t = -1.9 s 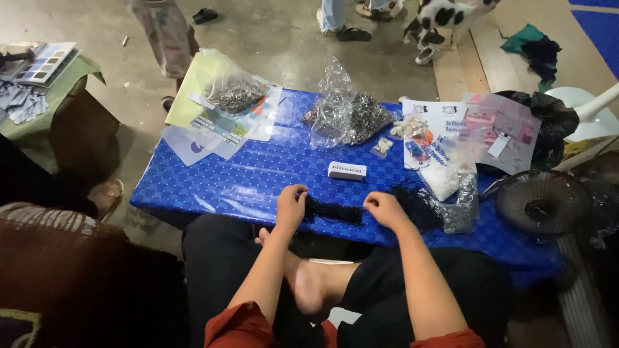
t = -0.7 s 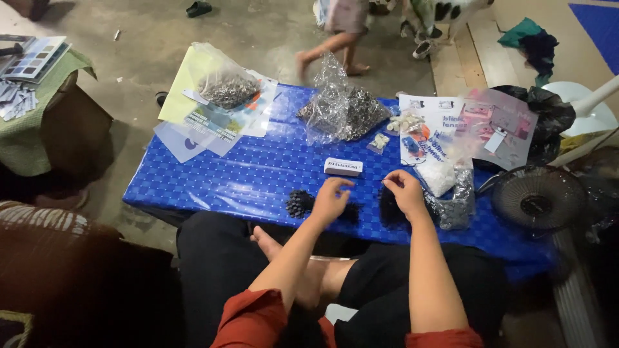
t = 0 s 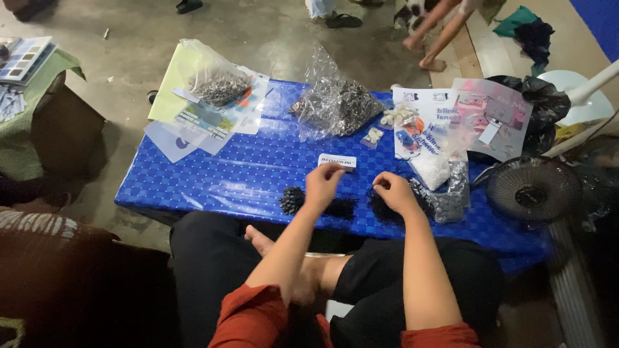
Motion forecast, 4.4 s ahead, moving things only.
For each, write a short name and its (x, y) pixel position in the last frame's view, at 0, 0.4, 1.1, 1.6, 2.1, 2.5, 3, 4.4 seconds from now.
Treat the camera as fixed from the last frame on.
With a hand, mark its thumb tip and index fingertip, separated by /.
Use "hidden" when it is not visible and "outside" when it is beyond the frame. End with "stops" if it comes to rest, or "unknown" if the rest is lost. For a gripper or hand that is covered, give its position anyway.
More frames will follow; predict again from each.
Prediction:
left hand: (341, 174)/(342, 170) (290, 197)/(290, 196) (348, 191)/(350, 182) (366, 178)/(368, 175) (335, 180)/(336, 179) (282, 199)/(283, 200) (283, 203)/(283, 200) (384, 185)/(383, 180)
right hand: (377, 190)/(375, 186) (354, 203)/(350, 203) (367, 189)/(366, 177) (378, 188)/(378, 183) (359, 187)/(355, 188) (351, 196)/(348, 200) (360, 195)/(358, 199) (387, 174)/(385, 173)

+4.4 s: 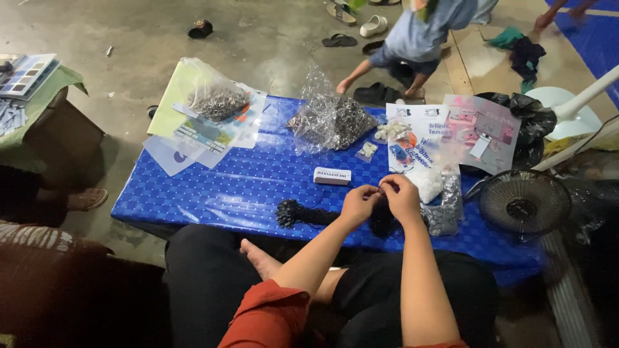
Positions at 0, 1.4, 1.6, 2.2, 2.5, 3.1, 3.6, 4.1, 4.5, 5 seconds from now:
left hand: (379, 197)/(379, 193) (336, 188)/(341, 183) (343, 191)/(351, 182) (364, 198)/(364, 183) (360, 197)/(361, 185) (333, 200)/(338, 194) (292, 217)/(297, 216) (301, 220)/(303, 214) (304, 219)/(305, 211) (302, 216)/(302, 209)
right hand: (382, 187)/(380, 186) (403, 196)/(400, 192) (394, 193)/(383, 189) (366, 193)/(359, 179) (367, 193)/(357, 179) (337, 202)/(339, 182) (335, 216)/(336, 223) (318, 225)/(316, 204) (344, 207)/(346, 211) (364, 206)/(364, 210)

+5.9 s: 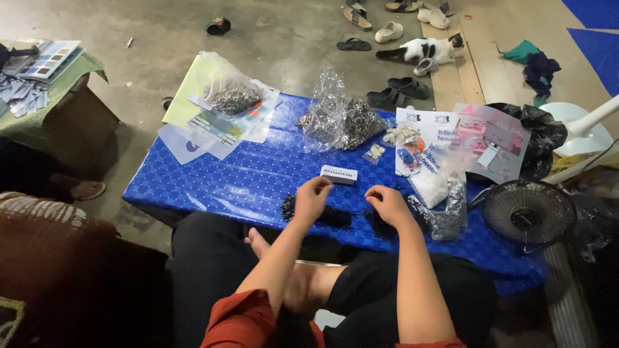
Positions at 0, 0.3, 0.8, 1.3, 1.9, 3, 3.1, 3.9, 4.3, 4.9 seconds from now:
thin black tag string: hidden hidden hidden hidden hidden hidden hidden (382, 188) (384, 190) (395, 182)
left hand: (330, 188)/(331, 186) (305, 206)/(307, 202) (294, 206)/(297, 204) (293, 207)/(296, 202) (326, 222)/(327, 213) (291, 204)/(293, 203) (291, 204)/(294, 201) (353, 201)/(358, 187) (380, 196)/(381, 193) (381, 186)/(383, 183)
right hand: (370, 200)/(367, 199) (377, 207)/(374, 209) (360, 212)/(358, 213) (369, 203)/(370, 202) (334, 219)/(331, 215) (352, 213)/(348, 215) (362, 209)/(357, 207) (383, 189)/(383, 187) (389, 185)/(388, 183) (419, 175)/(417, 174)

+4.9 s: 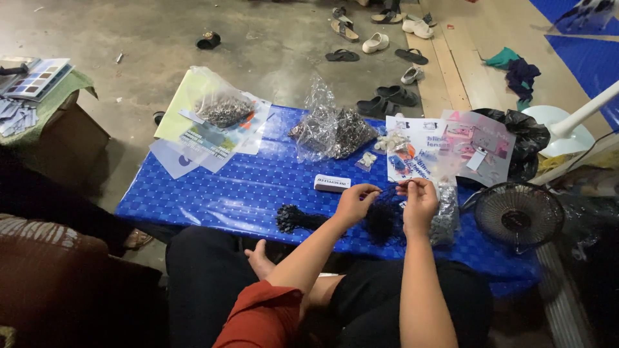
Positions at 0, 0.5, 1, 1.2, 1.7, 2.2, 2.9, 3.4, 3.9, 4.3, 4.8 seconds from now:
thin black tag string: (390, 189) (396, 183) (393, 186) (388, 188) (336, 197) (313, 221) hidden hidden hidden hidden hidden
left hand: (376, 194)/(378, 191) (373, 196)/(377, 186) (374, 186)/(378, 182) (367, 186)/(370, 183) (313, 195)/(313, 193) (285, 220)/(281, 219) (287, 220)/(287, 216) (287, 221)/(289, 217) (345, 217)/(344, 210) (337, 216)/(338, 213) (287, 216)/(287, 213)
right hand: (413, 182)/(411, 180) (419, 178)/(418, 178) (420, 182)/(420, 181) (404, 200)/(404, 188) (358, 201)/(354, 203) (343, 230)/(343, 232) (371, 215)/(372, 213) (394, 189)/(397, 186) (348, 216)/(338, 200) (351, 217)/(344, 211) (350, 220)/(346, 220)

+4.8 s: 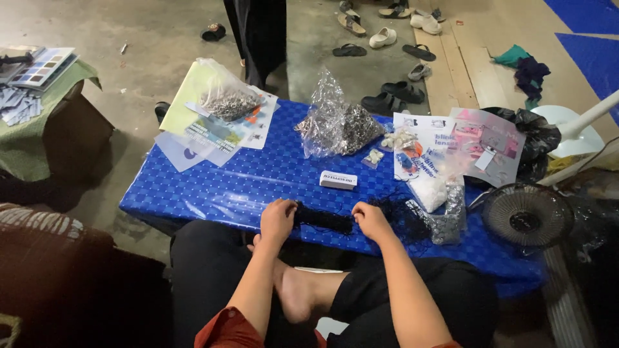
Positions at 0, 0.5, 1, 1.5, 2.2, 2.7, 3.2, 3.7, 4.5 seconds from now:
bundle of black tag strings: (320, 218) (319, 216) (319, 215) (319, 215) (314, 216) (307, 216) (307, 216) (312, 220) (315, 218)
left hand: (294, 210)/(295, 207) (292, 207)/(294, 202) (375, 201)/(375, 184) (318, 189)/(322, 186) (287, 209)/(292, 204) (345, 225)/(337, 201) (327, 216)/(323, 213) (292, 200)/(293, 201) (289, 214)/(294, 211)
right hand: (357, 216)/(353, 216) (380, 198)/(377, 196) (389, 187)/(386, 183) (367, 201)/(364, 197) (366, 209)/(362, 206) (350, 205)/(343, 194) (332, 213)/(325, 201) (345, 212)/(343, 212) (376, 216)/(375, 215)

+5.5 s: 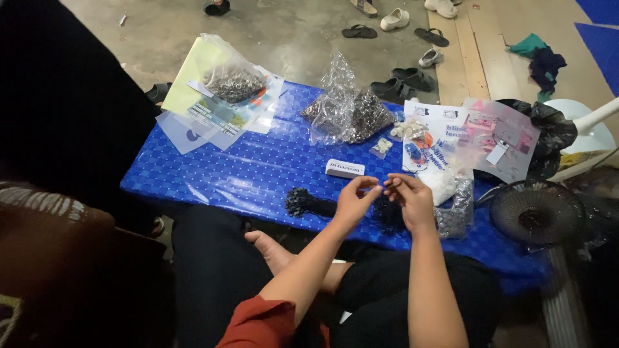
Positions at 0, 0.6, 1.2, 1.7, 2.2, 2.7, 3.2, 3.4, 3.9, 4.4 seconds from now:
left hand: (380, 189)/(377, 182) (383, 190)/(379, 185) (312, 195)/(315, 192) (303, 202)/(305, 198) (362, 214)/(361, 203) (334, 201)/(338, 199) (302, 197)/(299, 197) (301, 202)/(298, 202) (312, 196)/(311, 189) (360, 203)/(362, 191)
right hand: (396, 179)/(392, 175) (389, 182)/(383, 179) (363, 202)/(360, 199) (377, 203)/(368, 201) (362, 193)/(355, 190) (381, 186)/(377, 179) (354, 200)/(352, 202) (349, 208)/(351, 211) (382, 204)/(385, 202) (384, 196)/(386, 197)

